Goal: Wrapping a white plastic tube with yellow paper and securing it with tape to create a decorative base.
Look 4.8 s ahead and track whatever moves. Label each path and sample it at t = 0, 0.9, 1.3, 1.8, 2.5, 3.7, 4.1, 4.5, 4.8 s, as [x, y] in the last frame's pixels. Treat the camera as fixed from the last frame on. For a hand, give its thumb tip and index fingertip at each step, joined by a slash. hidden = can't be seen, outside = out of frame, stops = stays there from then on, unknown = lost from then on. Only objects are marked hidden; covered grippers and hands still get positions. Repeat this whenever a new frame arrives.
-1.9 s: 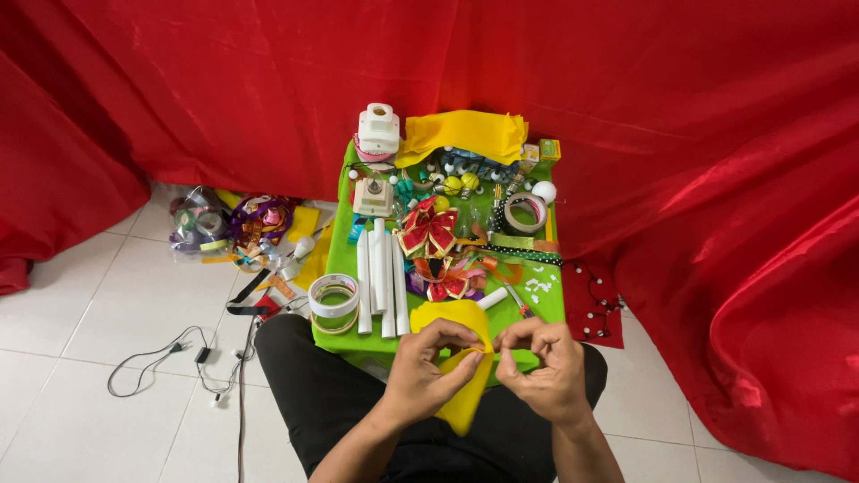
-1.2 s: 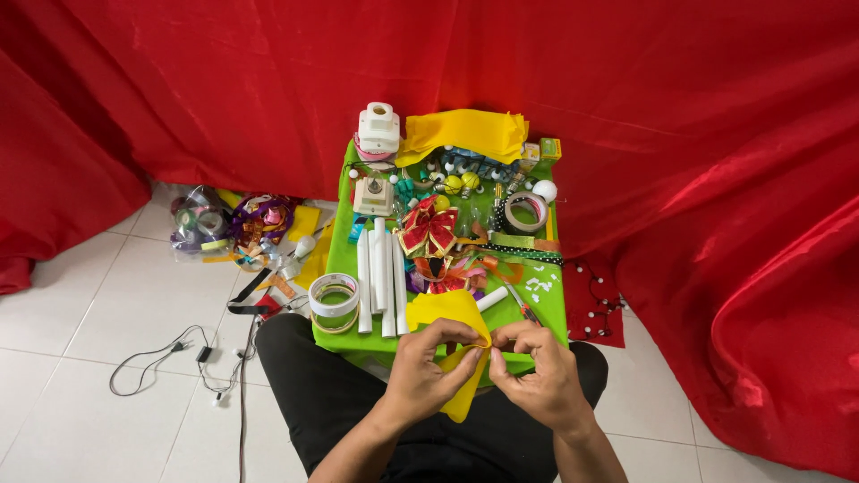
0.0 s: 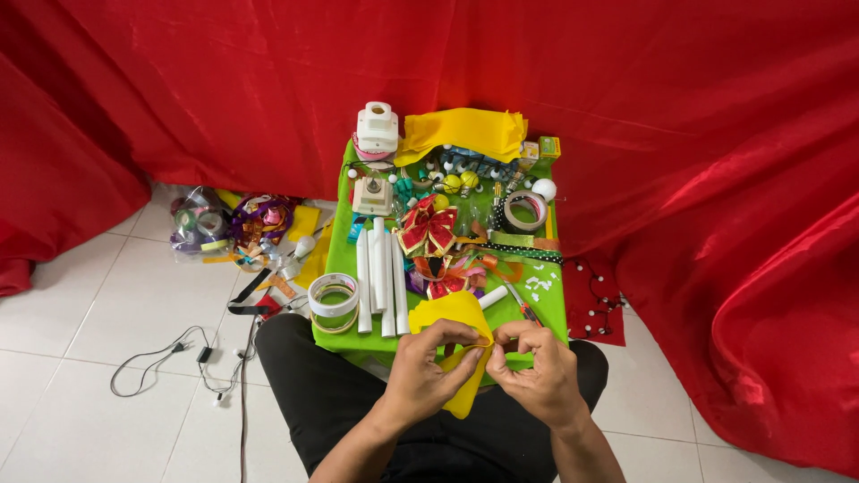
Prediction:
yellow paper sheet: [458, 333] [472, 330] [472, 330] [471, 324] [470, 335] [458, 318] [464, 321] [472, 334] [460, 298]
left hand: [478, 354]/[473, 341] [475, 350]/[471, 333] [480, 351]/[477, 337] [476, 352]/[474, 337] [471, 350]/[467, 334] [467, 348]/[465, 334] [468, 342]/[463, 327] [458, 311]/[458, 291] [460, 317]/[459, 301]
right hand: [494, 350]/[522, 348] [495, 341]/[512, 344] [494, 340]/[518, 347] [497, 336]/[523, 341] [491, 343]/[513, 337] [491, 332]/[526, 340] [494, 323]/[524, 328] [522, 304]/[541, 304] [501, 323]/[516, 319]

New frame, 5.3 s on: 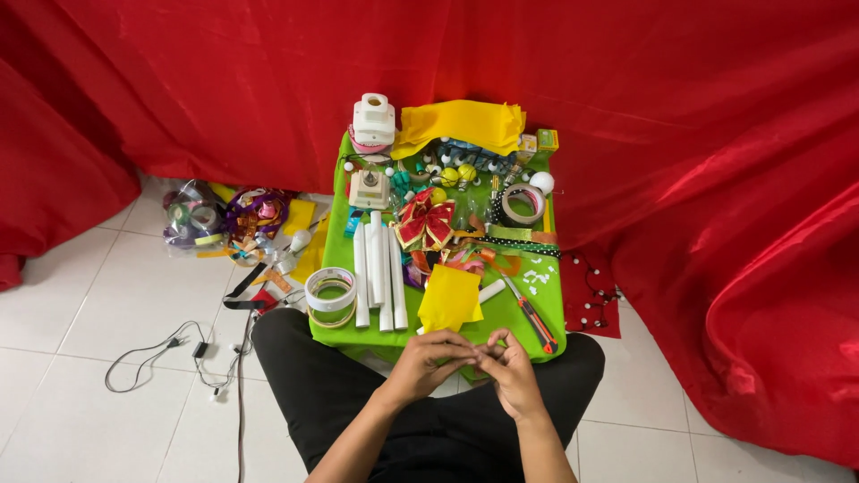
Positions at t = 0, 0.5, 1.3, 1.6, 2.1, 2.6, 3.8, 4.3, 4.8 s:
yellow paper sheet: [450, 298] [450, 298] [450, 298] [450, 298] [450, 298] [450, 298] [454, 295] [456, 320] [463, 328]
left hand: [469, 364]/[477, 354] [460, 354]/[468, 340] [460, 337]/[461, 328] [506, 306]/[503, 298] [562, 264]/[568, 248] [575, 257]/[579, 247] [439, 310]/[434, 287] [425, 342]/[429, 319] [413, 357]/[431, 319]
right hand: [479, 359]/[492, 345] [484, 363]/[492, 353] [499, 315]/[505, 314] [497, 314]/[502, 314] [496, 321]/[500, 320] [496, 322]/[501, 319] [475, 309]/[481, 304] [503, 301]/[503, 296] [545, 303]/[546, 298]

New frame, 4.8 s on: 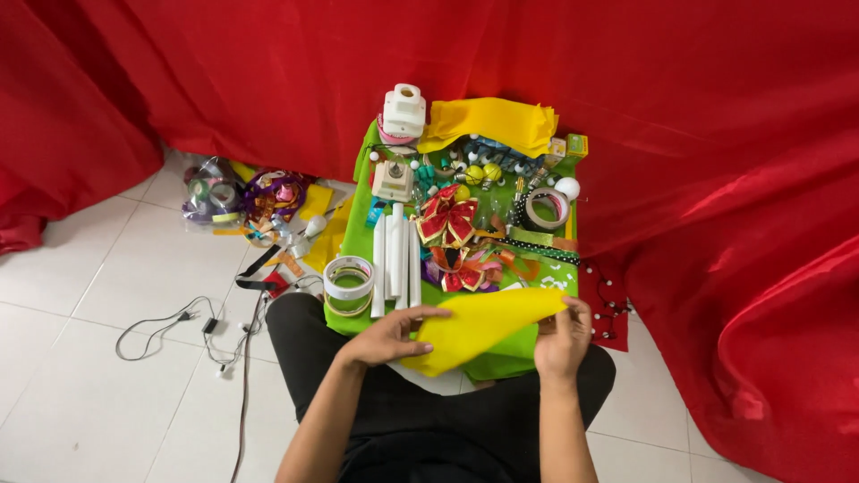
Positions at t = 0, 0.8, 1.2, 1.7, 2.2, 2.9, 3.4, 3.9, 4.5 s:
white plastic tube: [512, 290] [512, 290] [512, 290] [512, 290] [479, 301] [480, 282] [476, 314] [483, 311] [505, 303]
left hand: [428, 351]/[449, 314] [489, 381]/[499, 367] [483, 397]/[480, 390] [466, 376]/[479, 349] [459, 319]/[462, 302] [472, 317]/[465, 282] [460, 318]/[467, 300] [456, 322]/[469, 305] [389, 307]/[388, 291]
right hand: [561, 309]/[563, 303] [520, 318]/[522, 285] [492, 354]/[501, 314] [529, 316]/[557, 299] [490, 334]/[491, 316] [480, 341]/[483, 314] [478, 342]/[494, 320] [490, 283]/[496, 266] [485, 277]/[484, 265]

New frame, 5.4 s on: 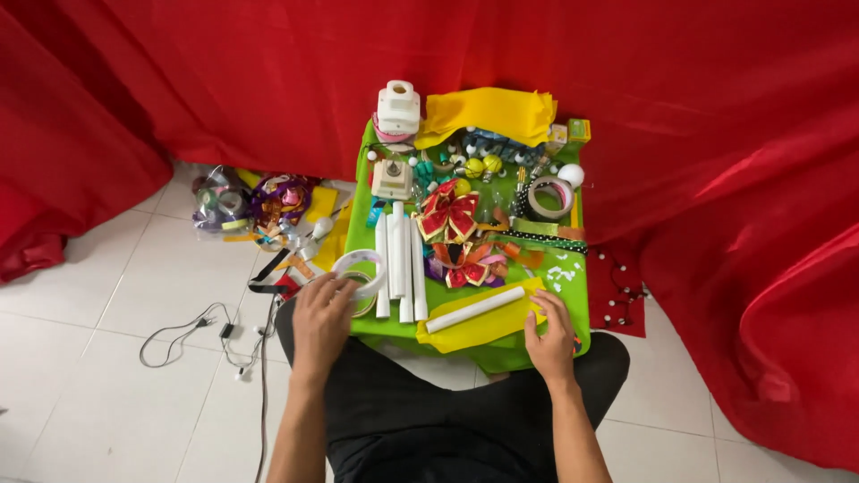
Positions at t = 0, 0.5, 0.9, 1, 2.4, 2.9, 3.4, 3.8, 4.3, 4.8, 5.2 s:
white tape roll: [358, 274] [455, 311] [457, 313] [458, 314] [350, 290] stops
left hand: [354, 300]/[358, 282] [456, 345]/[455, 311] [459, 344]/[466, 315] [459, 344]/[465, 315] [345, 303]/[352, 303] [412, 315]/[417, 306] [457, 315]/[465, 309] [463, 314]/[468, 304] [475, 324]/[476, 309] [470, 325]/[471, 303] [457, 312]/[469, 304]
right hand: [530, 316]/[532, 298] [470, 341]/[475, 326] [476, 337]/[477, 324] [477, 336]/[478, 324] [511, 315]/[508, 310] [508, 323]/[504, 315] [513, 329]/[505, 323] [511, 330]/[504, 329] [534, 327]/[521, 325] [521, 317]/[520, 304] [554, 316]/[539, 308]

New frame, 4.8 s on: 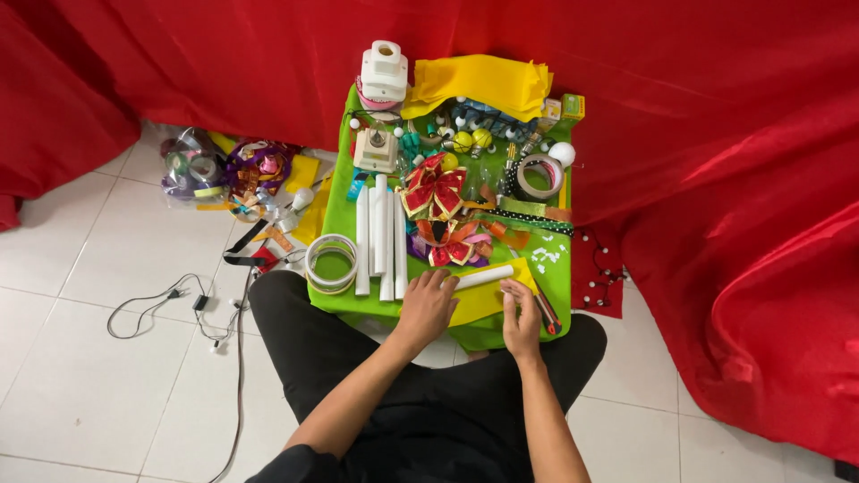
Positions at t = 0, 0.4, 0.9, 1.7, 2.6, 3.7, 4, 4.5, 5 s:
left hand: [455, 302]/[457, 279] [442, 288]/[455, 279] [457, 279]/[464, 274] [453, 337]/[453, 305] [474, 312]/[474, 303] [466, 305]/[466, 302] stops
right hand: [507, 294]/[507, 280] [541, 292]/[526, 284] [496, 307]/[487, 298] [486, 321]/[497, 302] [478, 304]/[490, 296] [495, 296]/[494, 293] [486, 311]/[480, 305] [482, 314]/[476, 306] [475, 316]/[471, 308]

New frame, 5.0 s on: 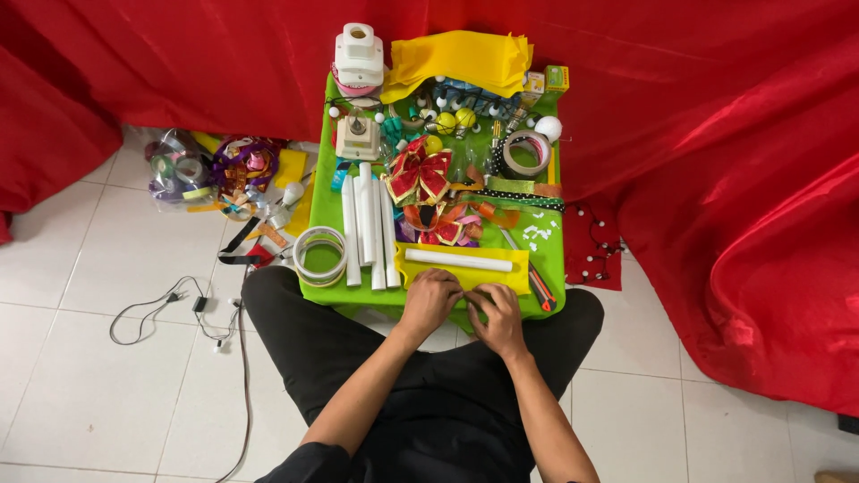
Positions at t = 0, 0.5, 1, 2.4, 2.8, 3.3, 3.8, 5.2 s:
yellow paper sheet: [464, 272] [464, 272] [464, 272] [464, 272] [464, 272] [463, 274] [455, 272] [414, 302]
left hand: [460, 296]/[460, 291] [460, 297]/[460, 292] [450, 300]/[455, 291] [442, 306]/[445, 299] [438, 325]/[450, 319] [443, 322]/[447, 315] [448, 293]/[456, 293] [445, 322]/[446, 309]
right hand: [469, 302]/[464, 293] [469, 303]/[464, 295] [470, 303]/[465, 295] [463, 313]/[465, 291] [484, 300]/[482, 289] [498, 298]/[485, 286] [490, 300]/[488, 303] [471, 314]/[468, 322]

